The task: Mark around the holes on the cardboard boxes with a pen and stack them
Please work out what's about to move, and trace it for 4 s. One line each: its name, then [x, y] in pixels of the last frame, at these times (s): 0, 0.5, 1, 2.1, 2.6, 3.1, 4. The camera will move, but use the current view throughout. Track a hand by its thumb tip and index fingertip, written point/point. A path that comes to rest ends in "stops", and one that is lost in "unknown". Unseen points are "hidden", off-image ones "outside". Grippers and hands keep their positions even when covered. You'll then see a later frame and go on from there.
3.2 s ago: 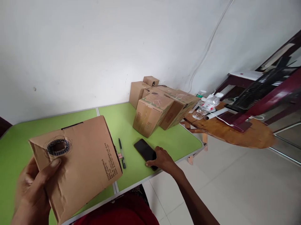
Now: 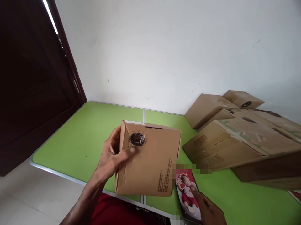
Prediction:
small plain cardboard box: [148, 159] [144, 157] [124, 145] [98, 102] [93, 100] [89, 99] [89, 99]
green-printed coconut cardboard box: [228, 145] [228, 145] [228, 145] [228, 145] [228, 145] [228, 145] [235, 139]
left hand: [136, 147]/[130, 127] [126, 145]/[122, 126] [99, 137]/[98, 122] [92, 101]/[90, 102] unknown

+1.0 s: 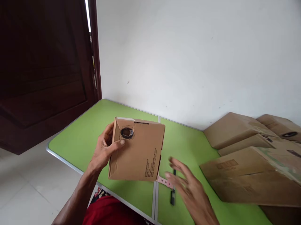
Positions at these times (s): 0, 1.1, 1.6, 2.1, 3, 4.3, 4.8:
small plain cardboard box: [137, 150] [112, 100] [108, 97] [104, 95] stops
green-printed coconut cardboard box: [252, 175] [252, 175] [252, 175] [252, 175] [271, 172] [163, 161] [173, 164]
left hand: [125, 139]/[121, 122] [109, 98]/[107, 99] unknown
right hand: [171, 171]/[172, 162] [107, 108]/[110, 103] [109, 111]/[110, 108] [138, 124]/[135, 122] outside [210, 169]/[178, 158] [255, 196]/[202, 165]

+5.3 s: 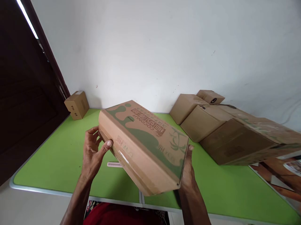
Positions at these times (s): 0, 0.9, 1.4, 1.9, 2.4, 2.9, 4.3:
green-printed coconut cardboard box: [143, 147] [136, 143] [128, 142] [138, 122] [154, 127] [143, 124] [133, 141]

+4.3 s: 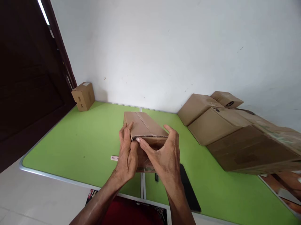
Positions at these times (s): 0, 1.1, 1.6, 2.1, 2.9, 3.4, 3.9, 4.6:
green-printed coconut cardboard box: [143, 137] [151, 141] [145, 140] [137, 138] [139, 143] [143, 149] stops
black pen with clear barrel: [157, 177] [157, 177] [157, 177] [157, 177] [191, 159] [206, 151] [186, 164] [182, 160]
left hand: [134, 138]/[133, 122] [143, 187]/[146, 132] [138, 134]/[132, 116] [120, 119]/[124, 113] [130, 128]/[125, 117] [135, 141]/[128, 121] unknown
right hand: [140, 136]/[164, 124] [156, 135]/[164, 126] [141, 125]/[153, 116] [141, 135]/[143, 122] [166, 159]/[156, 158] [184, 140]/[180, 141] [139, 142]/[140, 135] [136, 143]/[133, 138]

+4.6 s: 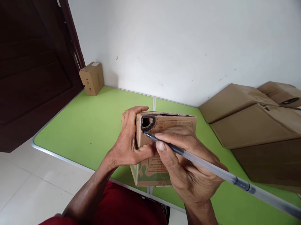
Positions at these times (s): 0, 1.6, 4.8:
black pen with clear barrel: [217, 171] [235, 150] hidden
smartphone: [213, 198] [213, 198] [177, 184]
right hand: [156, 142]/[154, 137] [213, 126]/[207, 119] [224, 185]/[171, 171]

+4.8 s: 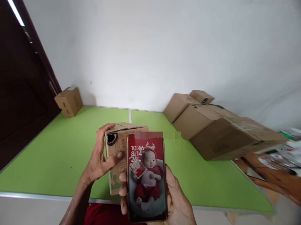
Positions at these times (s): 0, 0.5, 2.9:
green-printed coconut cardboard box: hidden [128, 158] [92, 112]
smartphone: [147, 178] [179, 177] hidden
right hand: [159, 162]/[133, 164] [181, 171]/[176, 173] [106, 101]/[98, 109]

